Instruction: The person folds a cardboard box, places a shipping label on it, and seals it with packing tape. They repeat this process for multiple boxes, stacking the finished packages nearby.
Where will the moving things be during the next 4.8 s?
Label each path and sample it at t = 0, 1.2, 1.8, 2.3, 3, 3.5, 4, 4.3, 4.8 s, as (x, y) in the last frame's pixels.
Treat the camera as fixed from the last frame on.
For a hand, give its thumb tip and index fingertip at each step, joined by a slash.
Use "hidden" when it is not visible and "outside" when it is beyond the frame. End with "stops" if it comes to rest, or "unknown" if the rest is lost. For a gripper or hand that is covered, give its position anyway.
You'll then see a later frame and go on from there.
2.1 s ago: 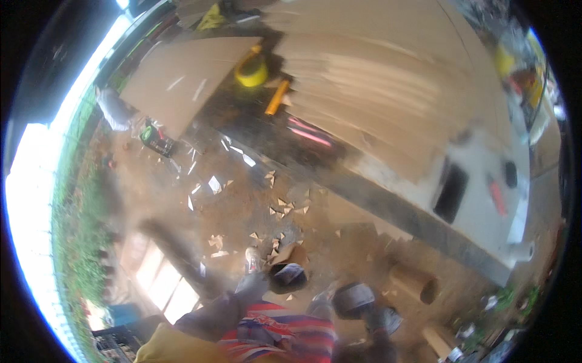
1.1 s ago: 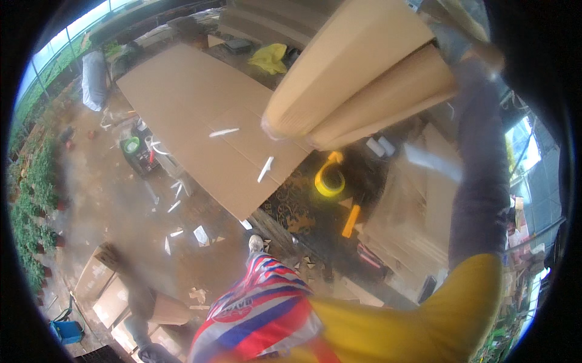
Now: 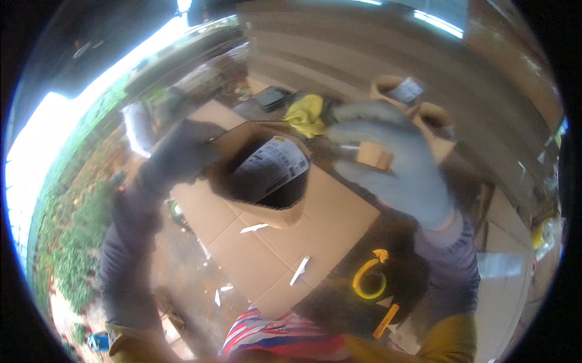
cardboard tube with taped end: (261, 174) (286, 172) (284, 163) (274, 176) (283, 227) (296, 223) (295, 225) (298, 231) (316, 243)
orange utility knife: (386, 321) (386, 321) (386, 321) (386, 321) (386, 321) (393, 315) (304, 328) (296, 323) (313, 333)
barcode shipping label: (271, 168) (378, 311) stops
white paper scrap: (299, 270) (299, 270) (266, 227) hidden hidden hidden hidden hidden hidden
left hand: (225, 149)/(232, 138) (226, 124)/(232, 110) (235, 130)/(238, 118) (230, 161)/(230, 158) (241, 195)/(243, 194) (237, 196)/(242, 193) (238, 197)/(241, 197) (243, 202)/(246, 204) (254, 211)/(256, 214)
right hand: (350, 166)/(339, 135) (367, 319)/(374, 321) (257, 234)/(256, 232) (309, 269)/(316, 268) (332, 273)/(337, 268) (388, 322)/(399, 323) (295, 327)/(292, 334) (284, 321)/(286, 328) (305, 329)/(303, 336)

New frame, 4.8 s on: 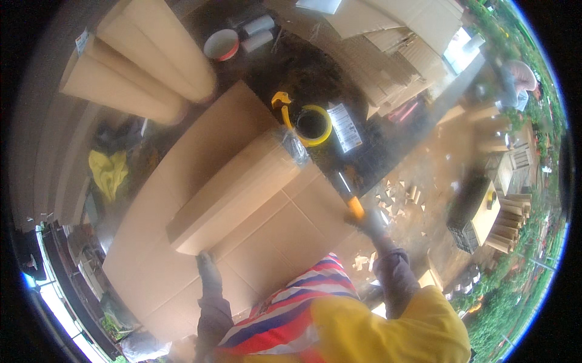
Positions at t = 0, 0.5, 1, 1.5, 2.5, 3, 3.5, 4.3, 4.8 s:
creased cardboard sheet: (241, 231) (241, 231) (241, 231) (194, 243) (197, 246) (235, 236) (235, 236) (252, 221) (255, 237)
flat cardboard piece: hidden hidden hidden hidden hidden (164, 265) (138, 276) (156, 292) (156, 292)
orange utility knife: (355, 206) (346, 160) (272, 205) (159, 211) (175, 201) (264, 306) (366, 288) (377, 204) (376, 135)
long white paper strip: (318, 5) (318, 5) (318, 5) (318, 5) (318, 5) (318, 5) (318, 5) (318, 5) outside
left hand: (201, 253)/(205, 249) (219, 252)/(212, 244) (173, 234)/(164, 226) (161, 190)/(149, 178) (159, 182)/(156, 178) (147, 171)/(145, 176) (188, 231)/(183, 230) (333, 253)/(321, 235) (345, 218)/(330, 196)
right hand: (348, 214)/(357, 216) (334, 173)/(337, 165) (264, 202)/(265, 183) (168, 221)/(166, 202) (176, 202)/(175, 195) (276, 317)/(265, 302) (357, 299)/(363, 288) (329, 125)/(327, 104) (312, 18)/outside

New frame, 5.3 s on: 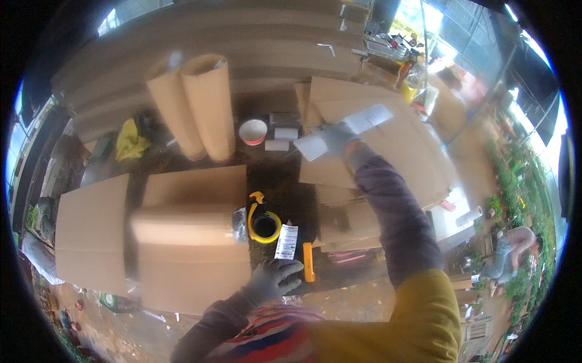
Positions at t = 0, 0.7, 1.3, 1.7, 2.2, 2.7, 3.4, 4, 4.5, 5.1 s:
long white paper strip: (346, 130) (350, 126) (323, 154) (328, 143) (333, 136) (343, 139) (325, 136) (342, 131) (352, 149) (337, 140)
bunch of printed paper slips: hidden hidden hidden hidden hidden (272, 152) (311, 160) (301, 130) (324, 141) (316, 143)
left hand: (297, 283)/(299, 267) (308, 247)/(314, 234) (308, 188)/(307, 174) (282, 164)/(284, 154) (302, 158)/(295, 162) (262, 148)/(261, 148) (306, 150)/(300, 143) (285, 122)/(282, 116) (326, 128)/(315, 126) (295, 134)/(285, 129)
right hand: (329, 152)/(318, 131) (411, 133)/(409, 125) (334, 167)/(325, 156) (342, 154)/(341, 150) (351, 151)/(345, 147) (358, 138)/(355, 135) (340, 143)/(333, 134) (350, 120)/(345, 119) (343, 135)/(341, 126) (365, 138)/(360, 130)

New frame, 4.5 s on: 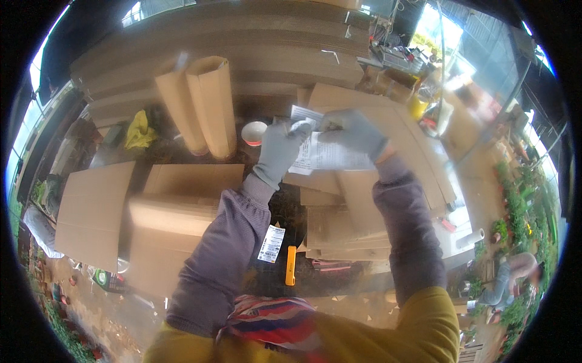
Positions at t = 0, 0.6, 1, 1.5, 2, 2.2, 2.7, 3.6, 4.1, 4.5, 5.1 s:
cardboard tube with taped end: (173, 214) (173, 214) (173, 214) (173, 214) (173, 214) (178, 211) (190, 216) (189, 214) (173, 235) (168, 242) (165, 240)
creased cardboard sheet: (168, 239) (168, 239) (168, 239) (168, 239) (168, 239) (168, 239) (172, 243) (149, 232) (148, 190) (159, 191) (170, 194)
long white paper strip: (336, 154) (328, 145) (352, 135) (351, 143) stops
bunch of printed paper slips: (307, 143) (306, 146) (250, 131) (256, 189) (276, 174) (278, 181) (280, 186) (269, 188) stops
left hand: (308, 130)/(300, 129) (283, 136)/(276, 131) (230, 139)/(229, 136) (240, 189)/(241, 186) (263, 197)/(261, 186) (223, 235)/(218, 221) (201, 303)/(203, 288) (193, 296)/(200, 285) (162, 256)/(166, 248) (170, 252)/(176, 225) (167, 254)/(173, 223)
right hand: (326, 139)/(326, 130) (356, 145)/(353, 137) (402, 126)/(400, 118) (304, 261)/(300, 248) (274, 194)/(272, 191) (282, 187)/(279, 185) (305, 197)/(305, 192) (212, 227)/(212, 221) (201, 244)/(193, 219) (232, 229)/(239, 214) (201, 256)/(212, 223)

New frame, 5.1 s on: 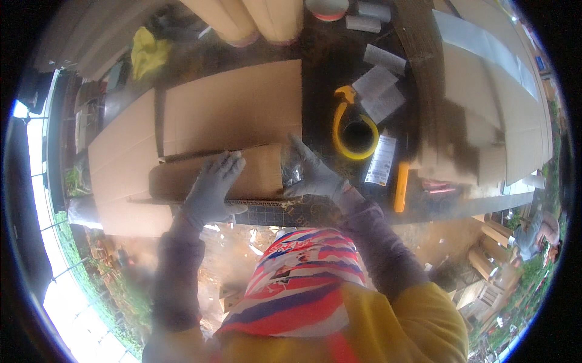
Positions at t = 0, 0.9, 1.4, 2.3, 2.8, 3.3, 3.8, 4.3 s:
cardboard tube with taped end: (227, 175) (229, 181) (232, 178) (238, 159) (231, 168) (227, 171) (205, 175) (212, 173)
creased cardboard sheet: (232, 132) (221, 138) (225, 136) (213, 149) (220, 140) (211, 148) (197, 178) (206, 179)
yellow tape dispenser: (355, 130) (363, 121) (319, 128) (334, 196) (318, 176) stops
left hand: (241, 207)/(239, 159) (252, 211)/(245, 164) (250, 202)/(242, 165) (259, 190)/(247, 153) (262, 203)/(250, 167) (267, 190)/(264, 173) (249, 183)/(236, 161) (267, 173)/(254, 161)
right hand: (291, 195)/(294, 141) (383, 138)/(379, 125) (341, 91)/(341, 79) (324, 202)/(329, 185) (295, 139)/(296, 130) (283, 78)/(279, 52) (286, 184)/(290, 159) (307, 163)/(311, 143)

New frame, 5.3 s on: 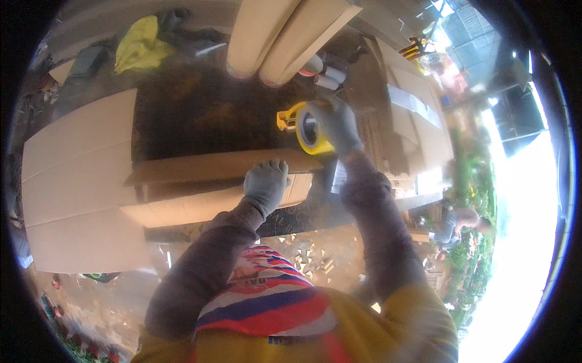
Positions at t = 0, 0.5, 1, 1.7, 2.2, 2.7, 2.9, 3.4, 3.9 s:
cardboard tube with taped end: (214, 186) (208, 184) (222, 175) stops
creased cardboard sheet: (223, 186) (217, 187) (239, 183) stops
yellow tape dispenser: (307, 127) (302, 217) (299, 137) (355, 198) (329, 192) (372, 203) (351, 196) (328, 195) (363, 192)
left hand: (284, 179)/(277, 171) (281, 178)/(278, 174) (290, 172)/(286, 166) (302, 174)/(293, 161) (305, 171)/(294, 164) (301, 167)/(295, 159) (307, 181)/(296, 168) (302, 171)/(295, 169) (303, 180)/(298, 146)
right hand: (310, 109)/(312, 107) (304, 207)/(304, 204) (316, 121)/(312, 118) (386, 198)/(364, 188) (354, 195)/(343, 185) (412, 201)/(394, 192) (389, 186)/(366, 176) (360, 194)/(348, 183) (401, 176)/(393, 170)

